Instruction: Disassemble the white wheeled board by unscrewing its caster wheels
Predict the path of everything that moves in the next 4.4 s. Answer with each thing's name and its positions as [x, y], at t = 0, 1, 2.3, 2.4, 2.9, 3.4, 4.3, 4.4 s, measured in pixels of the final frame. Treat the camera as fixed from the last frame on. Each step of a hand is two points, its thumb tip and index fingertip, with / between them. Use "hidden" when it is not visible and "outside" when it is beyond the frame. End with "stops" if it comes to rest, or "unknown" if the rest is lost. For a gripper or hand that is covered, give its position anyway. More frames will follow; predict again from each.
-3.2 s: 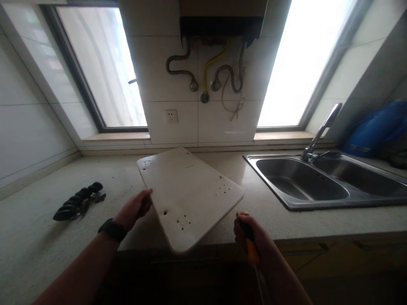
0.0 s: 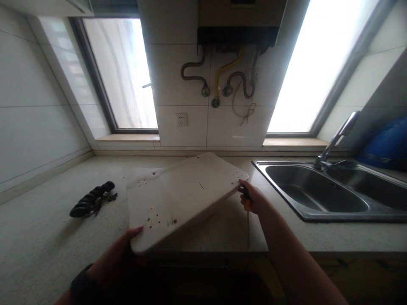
white board: [186, 195] [200, 196] [175, 192] stops
orange and black screwdriver: [247, 204] [285, 260] [154, 179] stops
right hand: [240, 181]/[238, 184] [268, 223]/[279, 219] [151, 168]/[163, 158] [150, 168]/[159, 159] [151, 170]/[158, 153] [157, 172]/[158, 153] [153, 185]/[154, 156] [156, 183]/[156, 157]

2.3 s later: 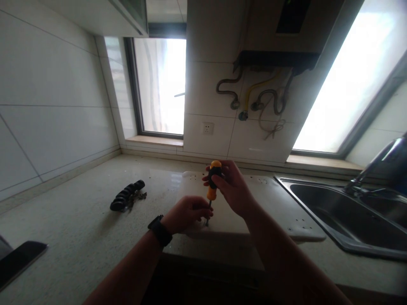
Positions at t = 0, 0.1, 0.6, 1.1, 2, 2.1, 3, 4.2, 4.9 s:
right hand: [213, 176]/[219, 167] [212, 176]/[215, 167] [212, 177]/[214, 162] [215, 180]/[211, 162] [210, 192]/[209, 165] [213, 190]/[211, 165] [210, 183]/[209, 161] [215, 182]/[211, 163] [215, 185]/[212, 163]

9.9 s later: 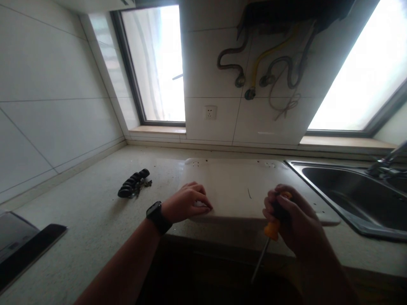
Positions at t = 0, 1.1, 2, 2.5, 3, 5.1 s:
orange and black screwdriver: [273, 227] [300, 257] [302, 265] [303, 269] [302, 268] hidden
small metal screw: [210, 208] [211, 211] [211, 214] [210, 211] [202, 202] [144, 197]
left hand: [211, 211]/[213, 211] [209, 211]/[211, 211] [213, 214]/[209, 211] [209, 212]/[212, 212] [202, 195]/[197, 196] [142, 205]/[143, 198]
right hand: [275, 196]/[278, 191] [316, 238]/[316, 234] [310, 241]/[311, 237] [307, 242]/[306, 236] [305, 239]/[303, 234] unknown

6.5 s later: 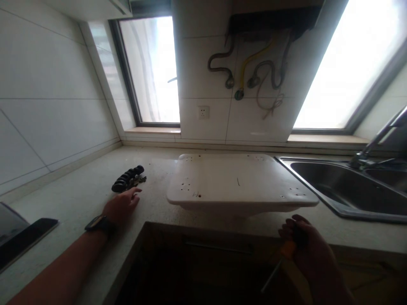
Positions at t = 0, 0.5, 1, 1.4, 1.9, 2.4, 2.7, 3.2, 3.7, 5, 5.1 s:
white board: [237, 180] [232, 181] [228, 181] [221, 184] stops
orange and black screwdriver: [289, 247] [306, 239] [305, 265] [302, 289] [371, 212] [288, 175] [285, 174] [280, 170] [277, 168] [273, 163] [272, 163]
left hand: [138, 196]/[141, 191] [167, 207]/[173, 204] [169, 212]/[173, 212] [187, 229]/[193, 230] [238, 204]/[245, 206] [267, 201]/[270, 201] [265, 200]/[268, 202] [262, 201]/[259, 201] [262, 200]/[255, 200] [271, 202]/[255, 199] [269, 202]/[261, 195]
right hand: [297, 223]/[299, 220] [314, 212]/[313, 209] [304, 226]/[302, 218] [291, 249]/[285, 233] [395, 189]/outside [289, 156]/[298, 144] [283, 160]/[286, 145] [278, 158]/[272, 137] [267, 159]/[262, 143] [269, 160]/[263, 136] [274, 160]/[266, 135]

